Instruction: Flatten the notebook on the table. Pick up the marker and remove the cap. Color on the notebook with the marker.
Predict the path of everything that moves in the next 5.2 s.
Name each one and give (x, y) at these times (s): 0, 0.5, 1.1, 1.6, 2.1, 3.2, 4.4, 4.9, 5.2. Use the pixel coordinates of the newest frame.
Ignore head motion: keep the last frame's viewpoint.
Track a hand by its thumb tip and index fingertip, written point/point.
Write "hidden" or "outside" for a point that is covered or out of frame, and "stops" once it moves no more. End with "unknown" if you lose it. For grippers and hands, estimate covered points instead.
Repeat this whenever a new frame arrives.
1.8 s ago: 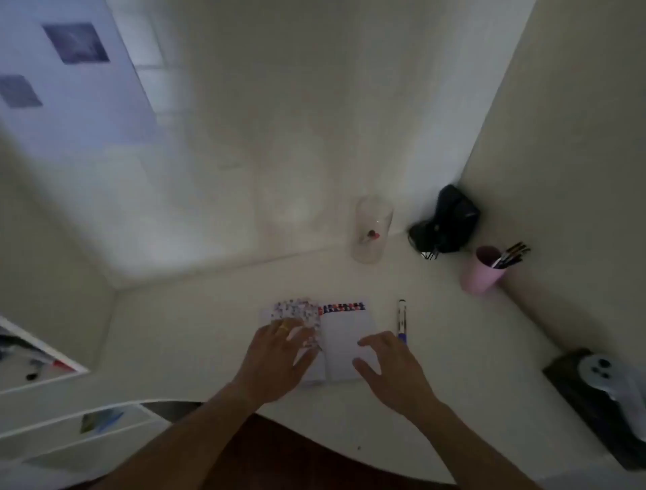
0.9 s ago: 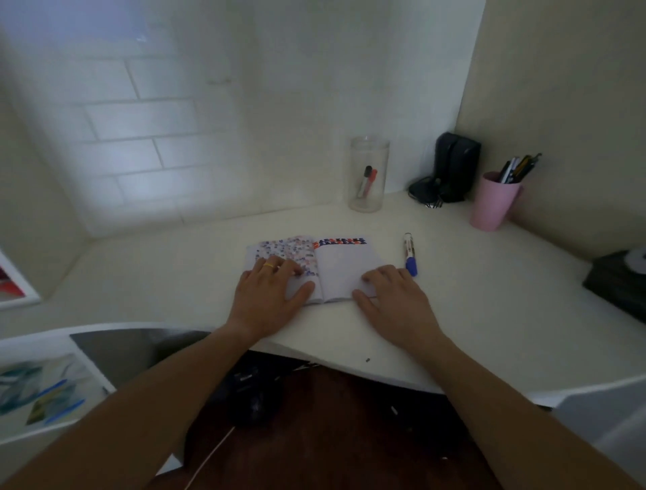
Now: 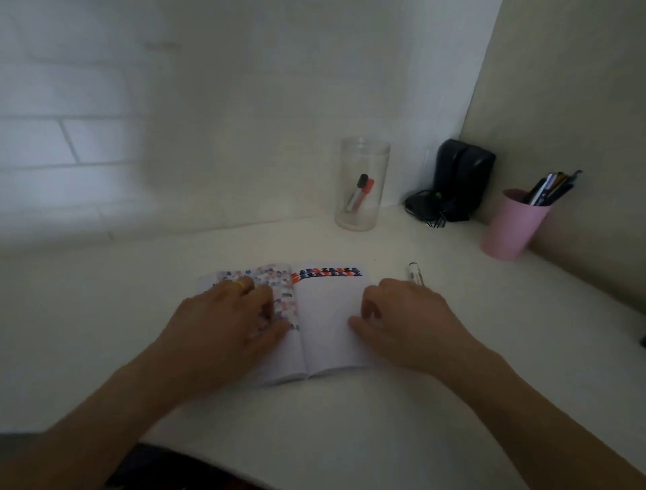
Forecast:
white marker with blue end: (417, 277) (376, 267) (320, 254) (363, 243) (365, 256) (395, 237) (334, 260) stops
blue marker cap: (396, 296) (360, 276) (311, 249) (320, 248) (325, 271) (287, 235) (283, 249) stops
left hand: (290, 320)/(267, 317) (312, 246)/(310, 234) (311, 255)/(312, 250) (317, 264)/(318, 245) (330, 277)/(330, 260) (287, 233)/(292, 257) (286, 250)/(289, 263) stops
right hand: (349, 314)/(363, 313) (398, 268)/(401, 248) (342, 269)/(322, 233) (373, 236)/(374, 232) (353, 260)/(346, 259) (382, 237)/(367, 240) (308, 268)/(311, 267) stops

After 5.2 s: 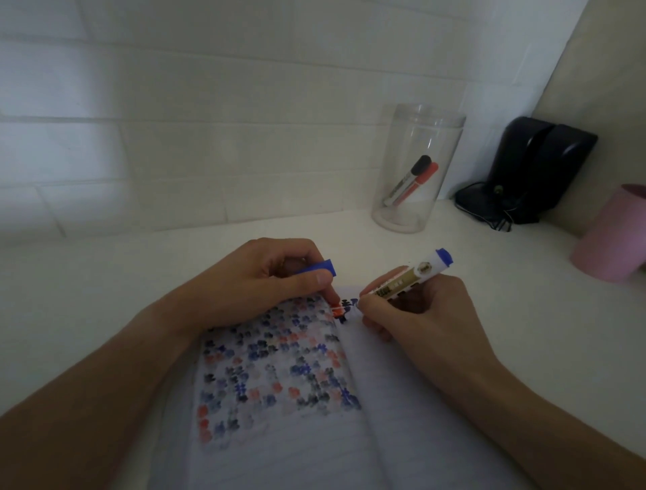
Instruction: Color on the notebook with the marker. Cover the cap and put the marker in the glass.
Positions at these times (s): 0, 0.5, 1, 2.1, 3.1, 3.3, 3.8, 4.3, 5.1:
white marker with blue end: (401, 283) (403, 282) (404, 281) (399, 258) (390, 265) (385, 267) (384, 269) (366, 293) (425, 135)
blue marker cap: (320, 269) (320, 268) (319, 268) (304, 238) (319, 246) (322, 249) (322, 248) (339, 235) (439, 93)
left hand: (326, 272)/(326, 287) (327, 273)/(326, 286) (327, 271)/(326, 288) (300, 251)/(306, 232) (315, 256)/(329, 233) (319, 259)/(333, 238) (325, 251)/(330, 244) (342, 248)/(346, 205) (333, 240)/(350, 235)
right hand: (366, 298)/(367, 300) (364, 298)/(364, 299) (369, 296)/(369, 299) (405, 261)/(401, 253) (391, 271)/(389, 258) (385, 275)/(385, 257) (392, 279)/(381, 257) (352, 277)/(360, 247) (439, 91)/(450, 80)

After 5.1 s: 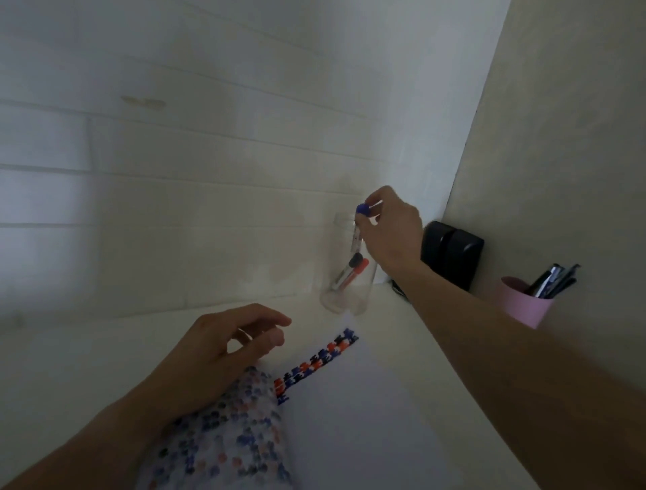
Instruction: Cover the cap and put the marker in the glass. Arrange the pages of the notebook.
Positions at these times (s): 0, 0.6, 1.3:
white marker with blue end: (356, 238) (342, 280) (342, 280)
blue marker cap: (362, 211) (354, 261) (354, 261)
open notebook with colored pattern: (287, 434) (287, 434) (301, 481)
left hand: (275, 330)/(290, 324) (283, 337)/(296, 336) (298, 387)/(306, 383)
right hand: (361, 211)/(368, 204) (350, 234)/(350, 227) (371, 389)/(363, 363)

